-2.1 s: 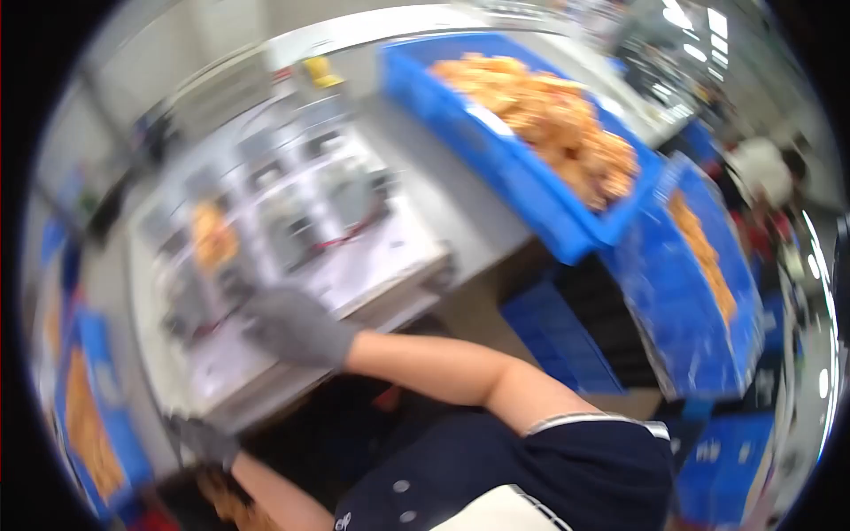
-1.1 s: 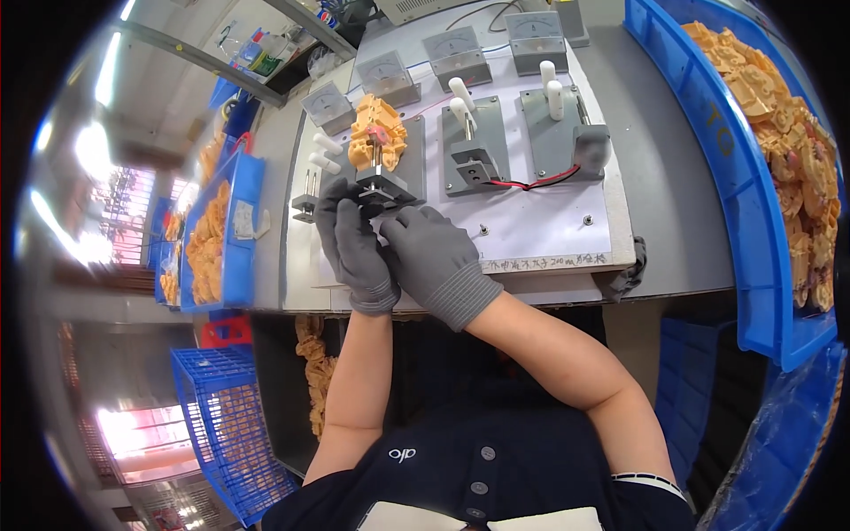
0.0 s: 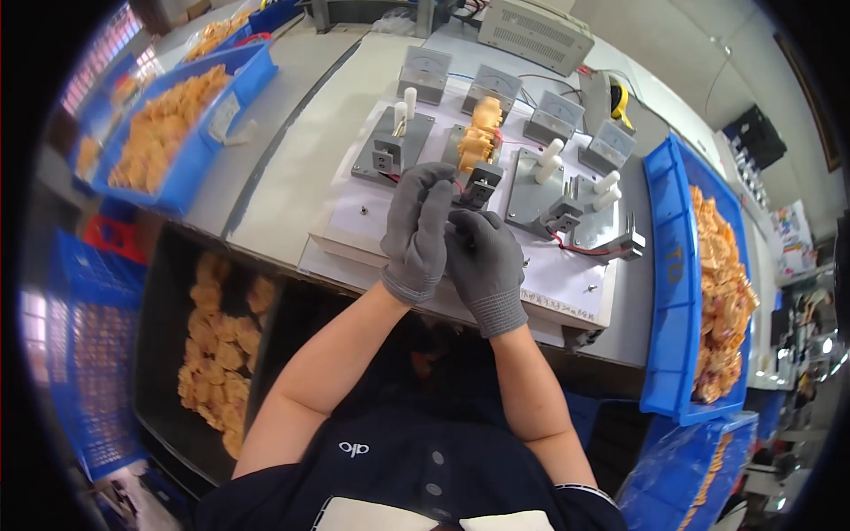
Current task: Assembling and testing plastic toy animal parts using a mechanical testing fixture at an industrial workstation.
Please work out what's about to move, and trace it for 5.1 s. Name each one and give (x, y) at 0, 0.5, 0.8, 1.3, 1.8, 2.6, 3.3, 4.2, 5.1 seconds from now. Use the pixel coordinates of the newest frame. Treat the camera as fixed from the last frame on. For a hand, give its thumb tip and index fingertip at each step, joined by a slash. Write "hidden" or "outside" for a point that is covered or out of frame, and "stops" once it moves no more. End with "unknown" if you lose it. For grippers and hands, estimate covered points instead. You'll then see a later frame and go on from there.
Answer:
orange plastic toy animal body: (482, 134) (482, 134) (482, 134) (482, 134) (482, 134) (482, 134) (482, 134) (482, 134) (484, 107)
left hand: (438, 189)/(446, 175) (454, 191)/(457, 179) (454, 191)/(458, 179) (453, 193)/(456, 180) (454, 193)/(458, 181) (454, 192)/(457, 182) (436, 185)/(446, 174) (412, 177)/(424, 163) (418, 184)/(449, 182)

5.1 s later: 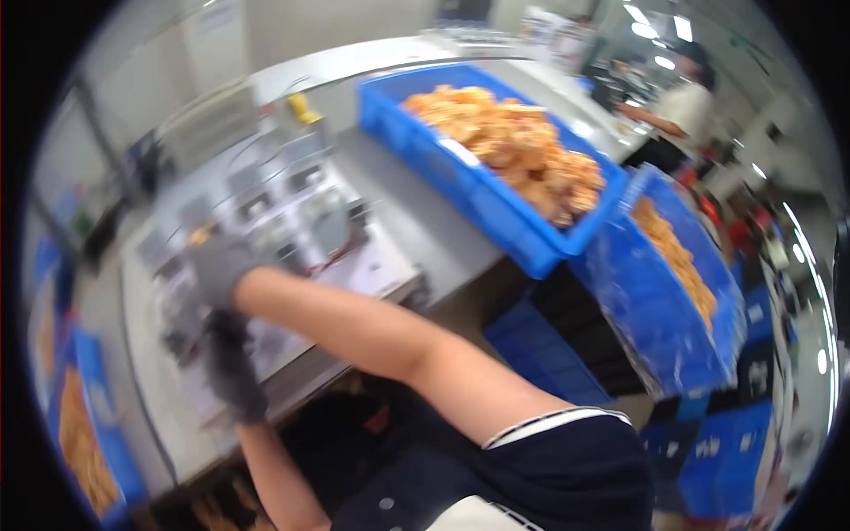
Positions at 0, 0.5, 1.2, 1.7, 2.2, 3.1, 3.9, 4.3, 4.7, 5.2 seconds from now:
orange plastic toy animal body: (201, 239) (143, 366) hidden hidden hidden hidden hidden hidden hidden hidden
orange plastic toy animal body: hidden hidden hidden hidden hidden (172, 257) (212, 258) stops
left hand: (210, 335)/(225, 311) (186, 374)/(181, 345) unknown
right hand: (200, 285)/(205, 265) (168, 393)/(148, 347) (313, 326)/(292, 307) (309, 342)/(292, 328) (245, 327)/(234, 287) (256, 334)/(240, 307) (253, 342)/(249, 314) (252, 348)/(258, 326) (246, 347)/(253, 333) (249, 345)/(255, 336)

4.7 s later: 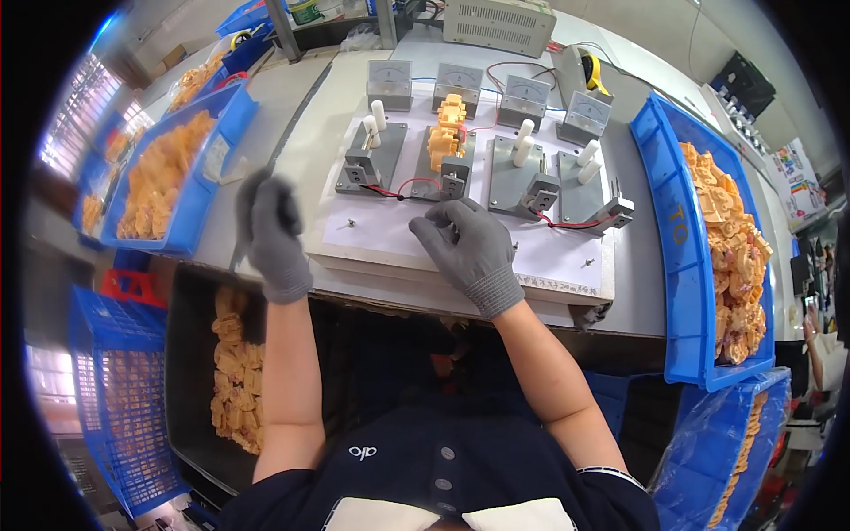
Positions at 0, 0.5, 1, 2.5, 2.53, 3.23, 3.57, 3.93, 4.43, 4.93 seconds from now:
left hand: (275, 184)/(280, 170) (419, 115)/(432, 149) (276, 164)/(288, 140) (266, 215)/(262, 209) (266, 215)/(262, 209) (268, 219)/(259, 209) (270, 219)/(261, 211) (270, 218)/(264, 212) (272, 219)/(266, 211) (278, 225)/(271, 215)

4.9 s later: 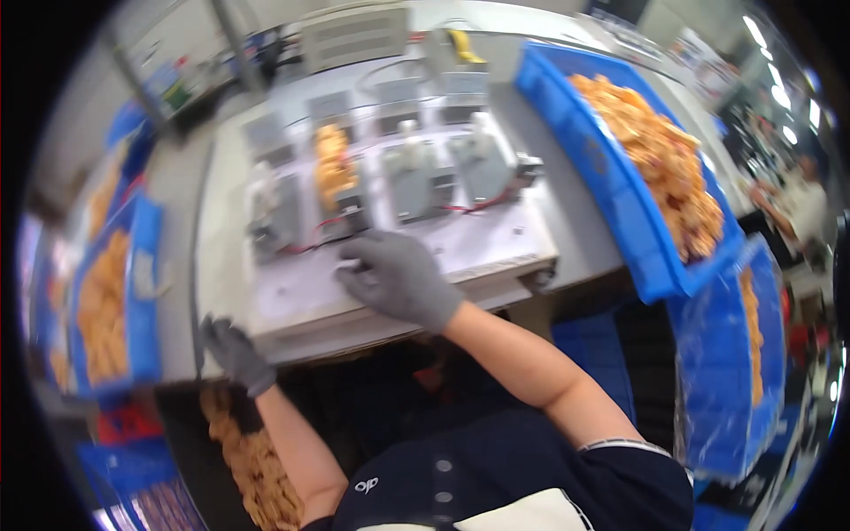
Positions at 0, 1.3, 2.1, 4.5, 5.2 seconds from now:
orange plastic toy animal body: (335, 165) (335, 165) (336, 132) hidden hidden
left hand: (218, 320)/(208, 313) (306, 238)/(299, 216) (327, 241)/(356, 225) (256, 443)/(257, 441) (268, 463)/(264, 476)
right hand: (342, 275)/(347, 258) (341, 279)/(342, 266) (301, 192)/(321, 164) (535, 167)/(526, 142) (487, 275)/(471, 245)

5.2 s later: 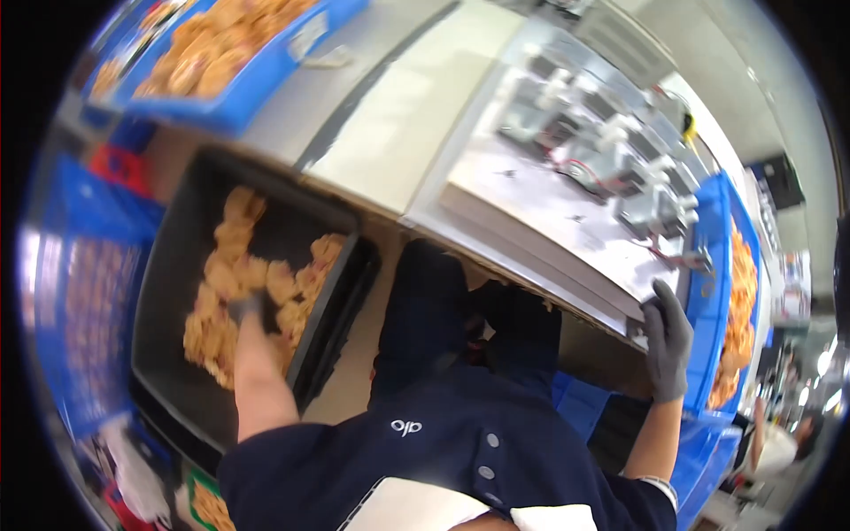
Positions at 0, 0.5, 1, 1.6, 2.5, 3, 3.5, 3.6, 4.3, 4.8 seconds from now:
orange plastic toy animal body: hidden (172, 247) (460, 25) (649, 124) (615, 133) stops
orange plastic toy animal body: hidden hidden hidden hidden hidden hidden hidden hidden (218, 288) (217, 152)
left hand: (241, 296)/(224, 305) (159, 266)/(161, 249) (409, 2)/outside (651, 139)/(643, 105) (260, 154)/(255, 140) (267, 299)/(264, 295) (294, 261)/(305, 241) (300, 263)/(313, 244) (236, 302)/(216, 295) (212, 177)/(221, 150)
right hand: (644, 305)/(648, 277) (604, 202)/(633, 172) (581, 215)/(599, 178) (588, 230)/(605, 190) (572, 207)/(577, 202) (610, 197)/(604, 201) (592, 204)/(589, 204) (590, 206)/(589, 205) (587, 212)/(589, 202) (571, 220)/(577, 207)

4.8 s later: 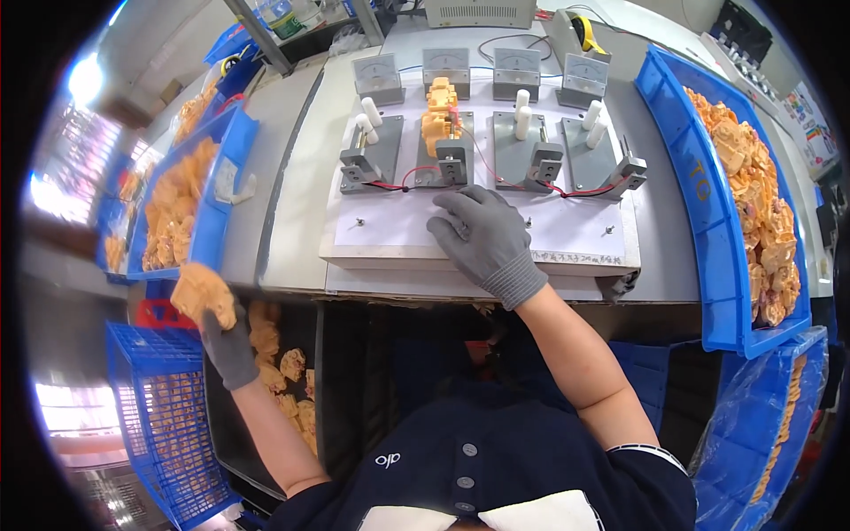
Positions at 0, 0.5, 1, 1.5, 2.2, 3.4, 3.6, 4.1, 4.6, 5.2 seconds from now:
orange plastic toy animal body: (441, 114) (441, 114) (441, 114) (441, 114) (441, 114) (441, 114) (441, 114) (589, 3) hidden hidden
orange plastic toy animal body: (203, 295) (358, 210) (396, 201) (406, 200) (379, 199) (427, 211) (447, 223) (411, 217) (412, 214) (417, 74)
left hand: (205, 311)/(207, 291) (341, 242)/(360, 178) (382, 223)/(377, 163) (378, 225)/(396, 174) (361, 219)/(373, 151) (400, 237)/(421, 155) (417, 252)/(435, 167) (382, 234)/(385, 169) (390, 234)/(391, 176) (400, 64)/(386, 61)
right hand: (437, 223)/(442, 206) (427, 228)/(436, 206) (434, 225)/(434, 203) (450, 225)/(441, 199) (436, 224)/(440, 204) (472, 189)/(469, 164) (449, 136)/(459, 100) outside (678, 39)/(674, 27) (441, 197)/(450, 150)

